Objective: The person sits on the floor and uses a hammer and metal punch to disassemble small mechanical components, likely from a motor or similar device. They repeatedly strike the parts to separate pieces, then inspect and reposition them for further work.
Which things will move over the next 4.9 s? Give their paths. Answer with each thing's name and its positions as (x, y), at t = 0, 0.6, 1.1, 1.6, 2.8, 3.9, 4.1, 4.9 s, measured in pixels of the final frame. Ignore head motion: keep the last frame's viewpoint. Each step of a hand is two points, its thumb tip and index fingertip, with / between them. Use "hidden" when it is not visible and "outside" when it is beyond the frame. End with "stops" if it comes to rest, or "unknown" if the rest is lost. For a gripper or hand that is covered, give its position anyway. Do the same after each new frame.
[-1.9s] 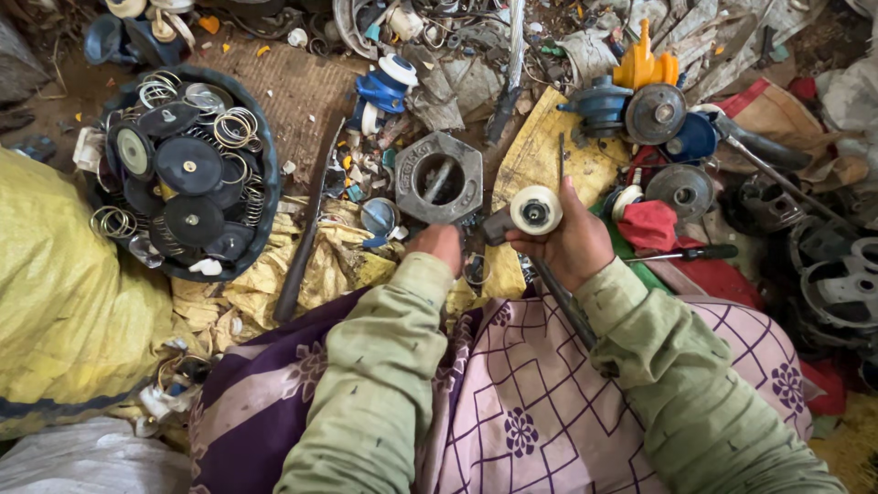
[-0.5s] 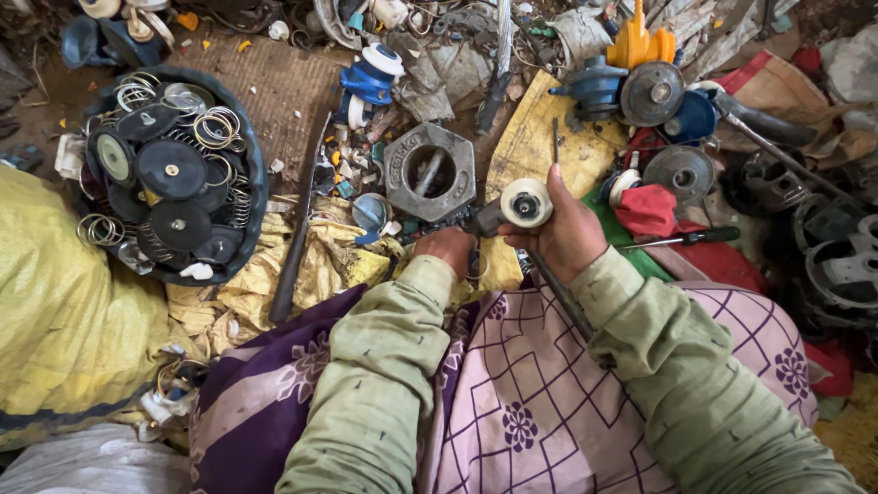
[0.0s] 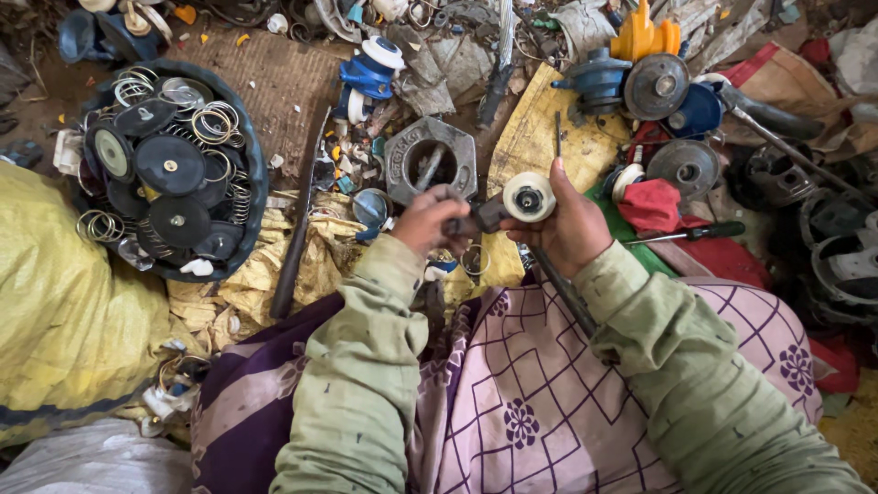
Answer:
round metal valve part with white plastic collar: (528, 198) (525, 200) (526, 196) (524, 195) (519, 201) (495, 197) (493, 201) (532, 206)
handful of small metal scraps: (451, 226) hidden hidden (437, 224) (423, 207) (326, 169) (311, 163) (351, 208)
left hand: (467, 216)/(466, 213) (442, 238)/(444, 241) (444, 240)/(442, 238) (453, 212)/(454, 209) (447, 216)/(447, 211) (336, 173)/(338, 168) (333, 159)/(328, 160) (473, 262)/(469, 253)
right hand: (562, 164)/(516, 188) (559, 166)/(512, 191) (559, 162)/(512, 189) (557, 159)/(511, 186) (551, 166)/(505, 193) (524, 164)/(484, 185) (522, 168)/(482, 189) (567, 173)/(521, 195)

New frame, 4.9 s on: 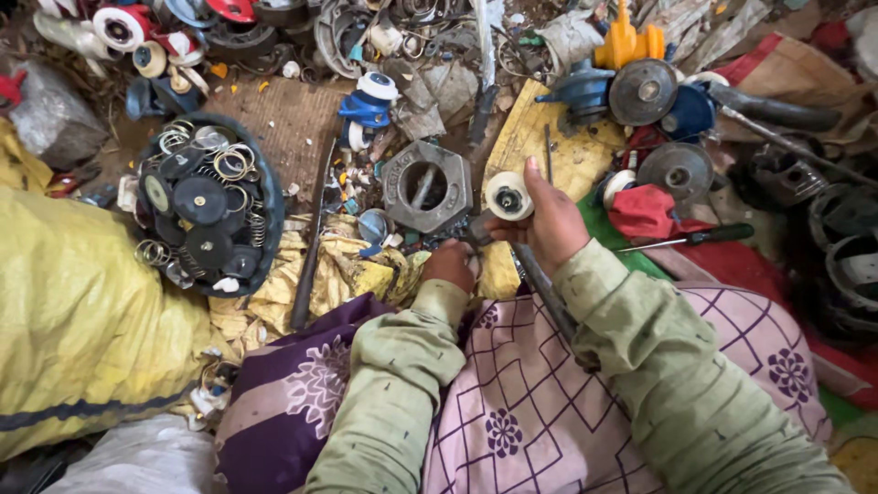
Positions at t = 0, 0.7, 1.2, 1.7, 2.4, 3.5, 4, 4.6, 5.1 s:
round metal valve part with white plastic collar: (509, 198) (503, 206) (498, 208) (495, 205) (492, 203) (486, 205) stops
handful of small metal scraps: (360, 212) (392, 246) (401, 245) (410, 244) hidden (389, 240) hidden hidden hidden
left hand: (476, 256)/(473, 248) (415, 242)/(409, 242) (424, 251)/(418, 247) (431, 242)/(424, 246) (406, 240)/(405, 245) (415, 244)/(408, 245) (436, 247)/(442, 238) stops
right hand: (537, 164)/(500, 188) (531, 171)/(493, 194) (526, 171)/(488, 198) (522, 170)/(484, 194) (517, 171)/(479, 194) (511, 170)/(473, 195) stops

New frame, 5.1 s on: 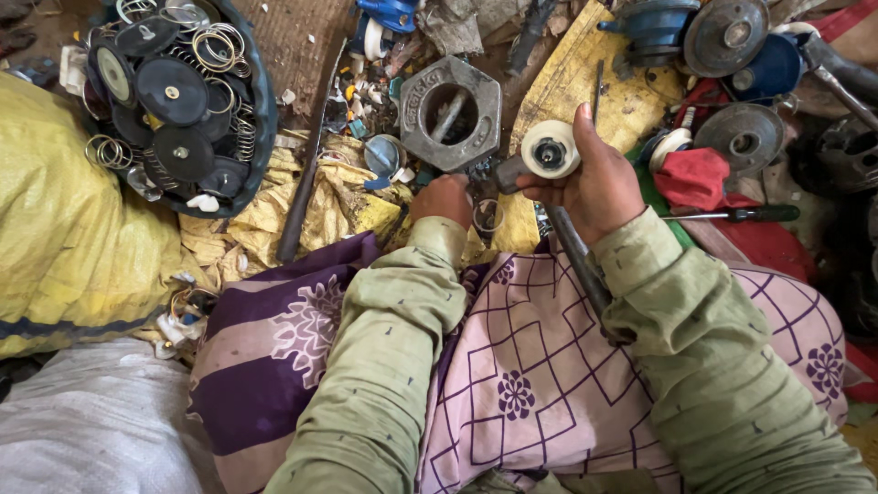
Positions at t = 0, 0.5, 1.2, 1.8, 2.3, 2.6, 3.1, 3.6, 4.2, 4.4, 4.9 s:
handful of small metal scraps: hidden hidden hidden hidden hidden (470, 197) (457, 189) (442, 180) hidden hidden hidden
left hand: (465, 191)/(465, 187) (469, 192)/(462, 183) (466, 188)/(468, 184) (468, 208)/(465, 205) (472, 216)/(475, 211) (485, 214)/(484, 207) (458, 211)/(460, 207) (466, 198)/(463, 190) (410, 221)/(410, 223) (413, 223)/(414, 225) (418, 226)/(419, 230)

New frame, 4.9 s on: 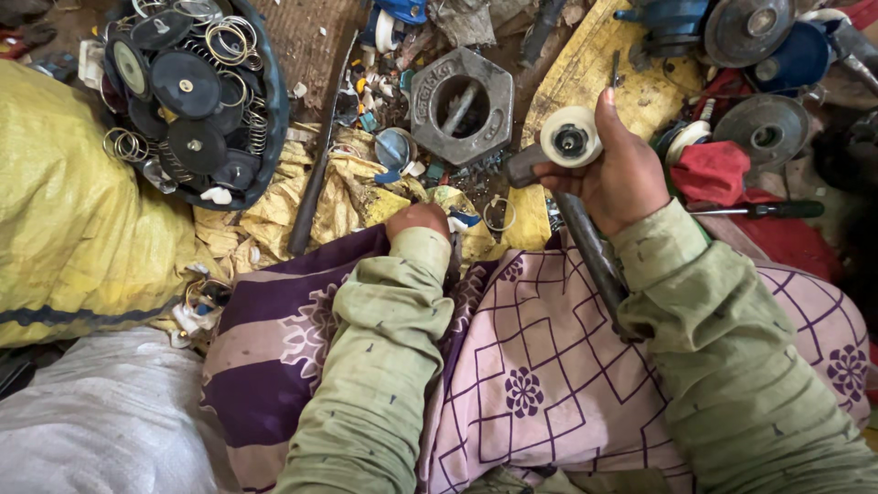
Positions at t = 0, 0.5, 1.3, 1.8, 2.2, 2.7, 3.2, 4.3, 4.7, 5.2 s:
round metal valve part with white plastic collar: (571, 137) (571, 136) (566, 136) (576, 131) (581, 126) (578, 127) (569, 131) (586, 119) (603, 113) (594, 113)
handful of small metal scraps: hidden (437, 200) (458, 186) hidden hidden hidden hidden hidden hidden (317, 258)
left hand: (431, 220)/(432, 223) (456, 222)/(452, 211) (447, 193)/(458, 184) (482, 178)/(486, 190) (543, 224)/(541, 213) (532, 217)/(535, 208) (552, 222)/(541, 221) (544, 208)/(533, 206) (518, 182)/(520, 189) (283, 235)/(309, 234)
right hand: (617, 96)/(558, 124) (616, 95)/(558, 124) (609, 97)/(551, 126) (623, 90)/(562, 113) (629, 86)/(568, 110) (624, 88)/(564, 112) (611, 90)/(556, 115) (638, 76)/(572, 105) (658, 75)/(588, 97) (639, 66)/(589, 83)

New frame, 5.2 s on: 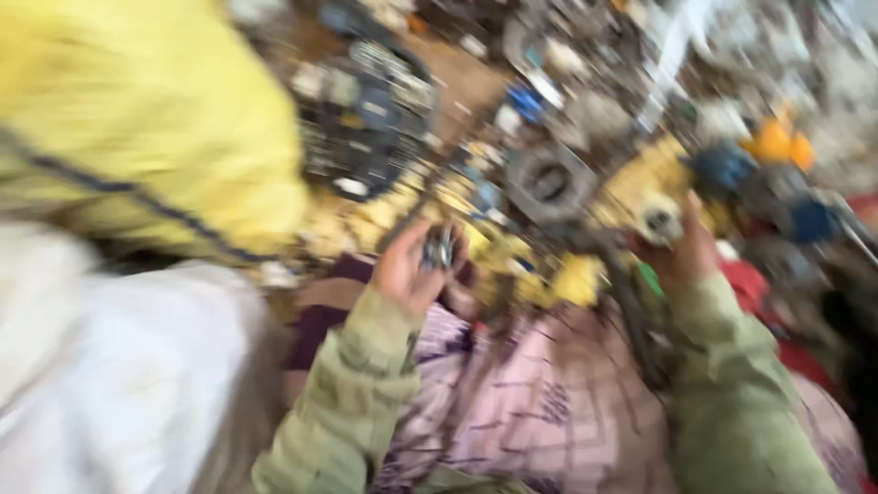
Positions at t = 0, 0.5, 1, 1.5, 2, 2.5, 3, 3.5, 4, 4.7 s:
round metal valve part with white plastic collar: (658, 221) (650, 261) (655, 310) (658, 313) (603, 272) (573, 245) (548, 238) (560, 233) (563, 238) (558, 241)
handful of small metal scraps: (438, 248) outside hidden hidden hidden hidden hidden hidden hidden hidden
left hand: (422, 225)/(440, 229) outside outside outside (508, 229)/(511, 211) (567, 282)/(577, 206) (556, 259)/(549, 199) (559, 259)/(559, 199) (561, 262)/(559, 199) (567, 264)/(557, 198)
right hand: (698, 195)/(658, 200) (669, 222)/(638, 230) (702, 241)/(660, 244) (701, 282)/(651, 270) (684, 267)/(596, 254) (640, 231)/(570, 229) (623, 232)/(572, 222) (606, 238)/(596, 217) (587, 246)/(589, 225) (582, 255)/(578, 235)

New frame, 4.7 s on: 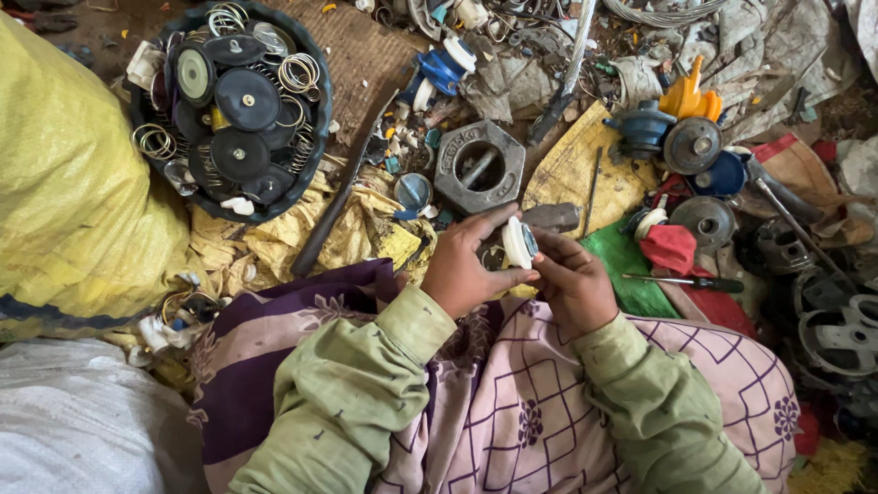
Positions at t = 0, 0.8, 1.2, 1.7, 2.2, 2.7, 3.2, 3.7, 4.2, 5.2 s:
round metal valve part with white plastic collar: (513, 246) (461, 196) (474, 194) (477, 190) (469, 161) (484, 182) (472, 182) stops
hammer with dark handle: (551, 226) (551, 226) (551, 226) (551, 226) (554, 272) (556, 271) (568, 252) (555, 219) outside outside
left hand: (535, 279)/(514, 204) (482, 214)/(467, 161) (498, 220)/(471, 163) (490, 220)/(474, 149) (483, 191)/(459, 133) (500, 206)/(480, 140) (365, 264)/(373, 249) (321, 242)/(326, 243) (310, 245)/(318, 240) (312, 238)/(318, 230)
right hand: (539, 256)/(529, 232) (537, 250)/(524, 241) (523, 261)/(512, 251) (527, 257)/(519, 248) (557, 251)/(574, 247) (556, 264)/(575, 265) (560, 268)/(555, 277) (523, 321)/(526, 306) outside (841, 277)/(784, 282)

